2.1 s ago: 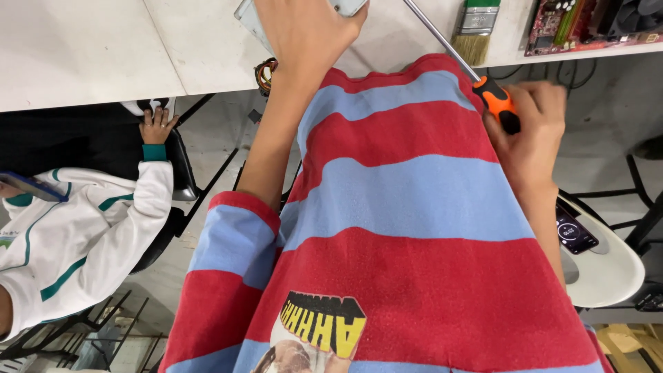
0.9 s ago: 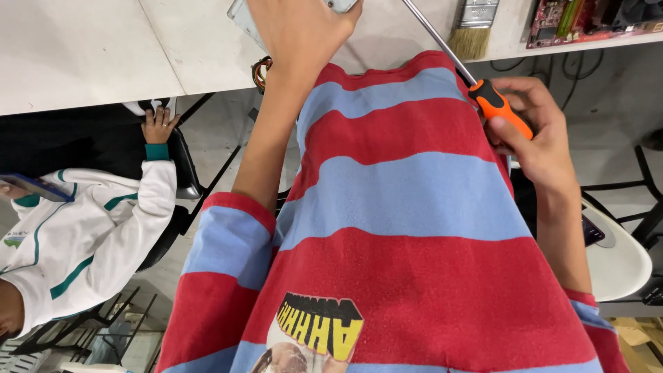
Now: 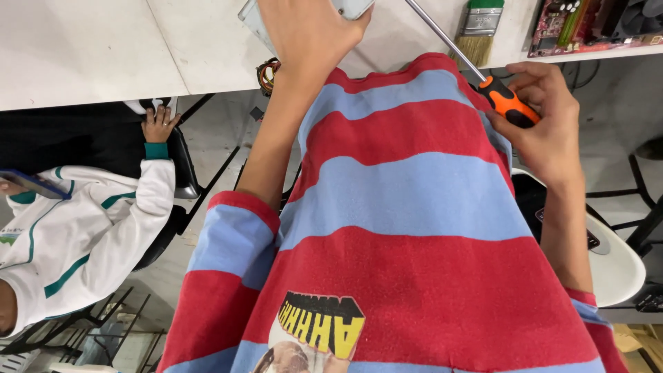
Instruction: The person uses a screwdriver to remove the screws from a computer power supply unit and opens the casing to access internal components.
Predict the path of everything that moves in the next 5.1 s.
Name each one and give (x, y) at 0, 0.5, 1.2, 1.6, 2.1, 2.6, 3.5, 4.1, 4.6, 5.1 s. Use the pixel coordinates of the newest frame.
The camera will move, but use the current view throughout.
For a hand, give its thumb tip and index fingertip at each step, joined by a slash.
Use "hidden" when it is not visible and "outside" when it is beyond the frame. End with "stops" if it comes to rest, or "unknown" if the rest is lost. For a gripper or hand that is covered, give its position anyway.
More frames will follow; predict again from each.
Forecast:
orange and black screwdriver: (484, 80) (479, 85) (471, 86) (483, 87) (481, 84) (479, 86) (480, 78) (477, 83) (482, 86) (487, 81)
right hand: (488, 113)/(510, 74) (480, 111)/(495, 71) (480, 115)/(494, 69) (482, 106)/(506, 82) (487, 112)/(501, 84) (499, 113)/(510, 73) (498, 121)/(507, 94) (500, 119)/(502, 100) (514, 112)/(493, 100) (487, 119)/(508, 96)

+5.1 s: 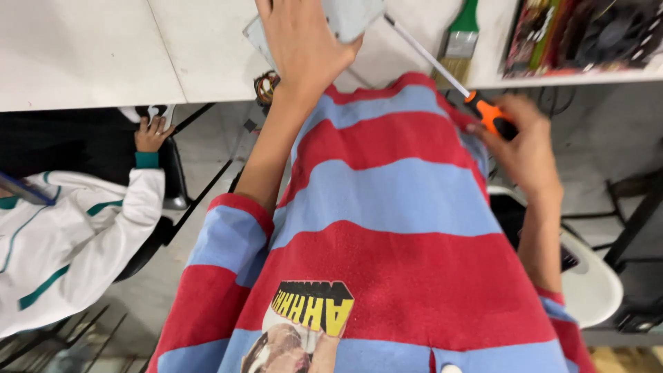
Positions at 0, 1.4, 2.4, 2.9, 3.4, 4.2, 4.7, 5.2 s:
gray power supply unit with wires: hidden (312, 26) (310, 24) (311, 23) (319, 9) stops
orange and black screwdriver: (466, 95) (450, 99) (457, 100) (466, 75) (473, 89) (568, 141) (642, 191) (651, 182)
right hand: (467, 129)/(485, 110) (460, 128)/(454, 105) (460, 153)/(476, 94) (461, 115)/(484, 110) (472, 125)/(485, 138) (539, 171)/(538, 190) (591, 202)/(572, 220) (603, 195)/(582, 213)

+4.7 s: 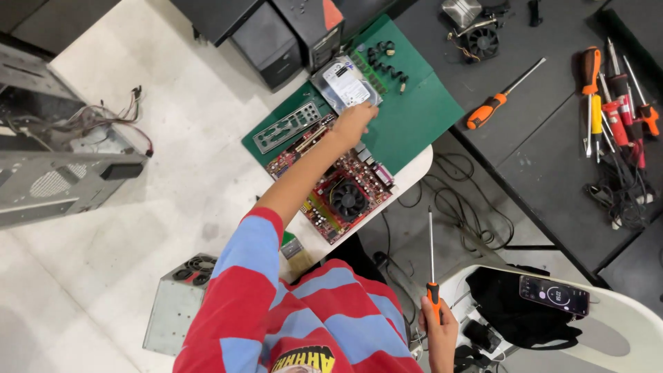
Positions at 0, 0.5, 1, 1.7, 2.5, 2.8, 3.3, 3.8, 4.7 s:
gray power supply unit with wires: (181, 306) (181, 306) (181, 306) (181, 306) (169, 296) (163, 283) (160, 295) (165, 290) (164, 289)
gray metal power supply cover: (174, 316) (174, 316) (174, 316) (174, 316) (164, 298) (159, 282) (155, 293) (161, 290) (154, 290)
orange and black screwdriver: (432, 276) (434, 265) (430, 269) (318, 222) (252, 248) (237, 262) stops
left hand: (357, 123)/(369, 120) (348, 121)/(363, 127) (349, 121)/(360, 130) (117, 232)/(83, 223) (173, 312)/(138, 283) (135, 291)/(130, 273) (161, 319)/(125, 315) (134, 313)/(138, 305) (131, 301)/(134, 292)
right hand: (423, 298)/(425, 319) (425, 288)/(427, 309) (421, 291)/(421, 308) (337, 251)/(337, 225) (277, 275)/(275, 247) (268, 282)/(268, 257) (147, 303)/(105, 334) (202, 288)/(122, 313) (206, 295)/(119, 307)

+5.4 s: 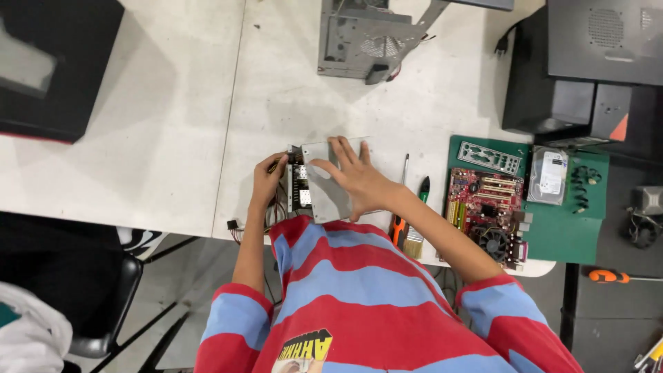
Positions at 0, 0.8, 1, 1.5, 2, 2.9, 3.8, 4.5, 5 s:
gray power supply unit with wires: (308, 184) (328, 186) (331, 188) (326, 187) (327, 185) (329, 187) (340, 184) stops
gray metal power supply cover: (340, 179) (379, 188) (382, 190) (389, 193) (393, 193) (397, 198) (459, 124) (482, 91) (490, 83)
left hand: (288, 154)/(290, 150) (336, 183)/(333, 180) (335, 189)/(336, 189) (336, 186)/(335, 186) (340, 187)/(340, 186) (343, 189)/(339, 182) (431, 163)/(408, 114) (459, 112)/(471, 103) (465, 110)/(472, 108)
right hand: (358, 224)/(313, 162) (383, 232)/(369, 162) (384, 234)/(369, 165) (386, 236)/(370, 168) (388, 234)/(374, 169) (392, 238)/(377, 171) (457, 163)/(485, 115) (469, 152)/(501, 127) (450, 219)/(464, 194)

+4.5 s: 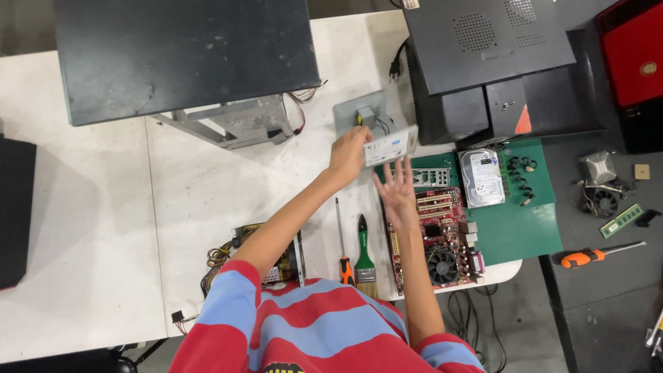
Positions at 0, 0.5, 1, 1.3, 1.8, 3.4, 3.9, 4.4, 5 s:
gray power supply unit with wires: (271, 257) (271, 257) (271, 257) (271, 257) (274, 259) (137, 274) outside (110, 313) (299, 293)
gray metal power supply cover: (374, 130) (389, 113) (394, 122) stops
orange and black screwdriver: (343, 251) (343, 251) (343, 251) (343, 251) (345, 260) hidden hidden hidden (388, 319)
left hand: (362, 153)/(369, 142) (377, 142)/(381, 139) (353, 164)/(350, 146) (294, 265)/(280, 256) (304, 278)/(291, 255) (128, 291)/(135, 277) outside (87, 353)/(91, 331) (277, 276)/(300, 275)
right hand: (380, 190)/(407, 155) (377, 265)/(389, 231) (368, 266)/(369, 243) (348, 270)/(356, 261) (347, 275)/(354, 255) unknown

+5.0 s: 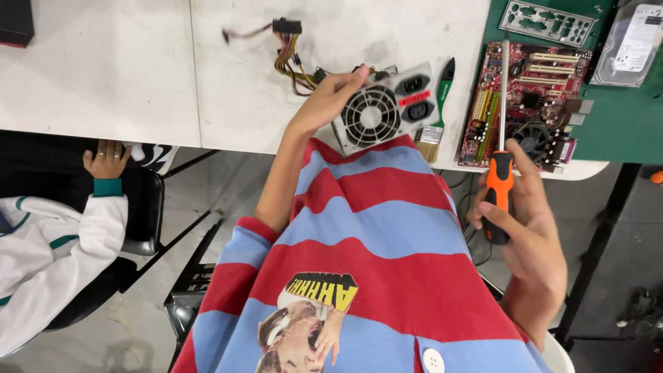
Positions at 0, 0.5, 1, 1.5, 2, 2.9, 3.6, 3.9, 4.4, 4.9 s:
gray power supply unit with wires: (381, 107) (369, 122) (371, 120) (370, 122) (367, 122) (361, 126) stops
orange and black screwdriver: (501, 152) (467, 162) (436, 140) (433, 150) (413, 156) (400, 156) (400, 162) (423, 146) (396, 149) (382, 168)
left hand: (366, 72)/(380, 92) (364, 99)/(336, 111) (367, 98)/(339, 110) (365, 98)/(337, 112) (369, 104)/(379, 114) (373, 122)/(384, 112) (373, 122)/(385, 110) (373, 123)/(384, 113) stops
right hand: (484, 205)/(510, 147) (531, 224)/(557, 171) (495, 162)/(531, 158) (491, 173)/(531, 175) (441, 193)/(486, 183) (488, 211)/(466, 219) (455, 211)/(457, 218) (486, 179)/(490, 122) (463, 217)/(462, 159) (452, 267)/(422, 248)

